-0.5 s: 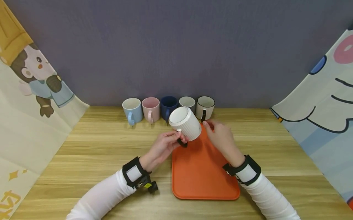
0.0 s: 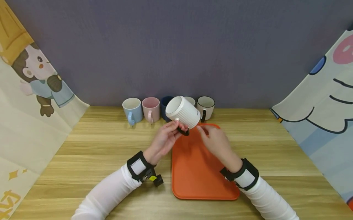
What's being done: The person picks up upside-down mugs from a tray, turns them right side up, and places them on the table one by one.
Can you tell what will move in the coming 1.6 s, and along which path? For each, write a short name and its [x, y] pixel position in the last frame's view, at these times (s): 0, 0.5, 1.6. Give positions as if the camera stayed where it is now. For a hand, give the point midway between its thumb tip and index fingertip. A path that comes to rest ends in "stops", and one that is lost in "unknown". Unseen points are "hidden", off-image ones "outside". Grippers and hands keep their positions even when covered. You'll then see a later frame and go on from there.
white ribbed mug with black handle: [183, 112] [183, 106] [188, 102]
left hand: [181, 124] [180, 117] [184, 112]
right hand: [200, 128] [195, 126] [194, 117]

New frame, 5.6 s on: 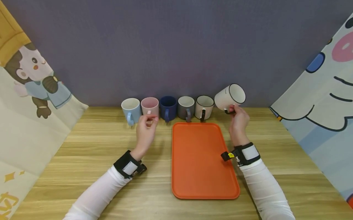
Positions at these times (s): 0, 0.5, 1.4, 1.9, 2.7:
white ribbed mug with black handle: [229, 98] [230, 100] [225, 106] [224, 107] [222, 108]
left hand: [157, 118] [145, 115] [125, 115] [120, 116] [121, 116]
right hand: [237, 105] [236, 106] [231, 110] [229, 111] [225, 111]

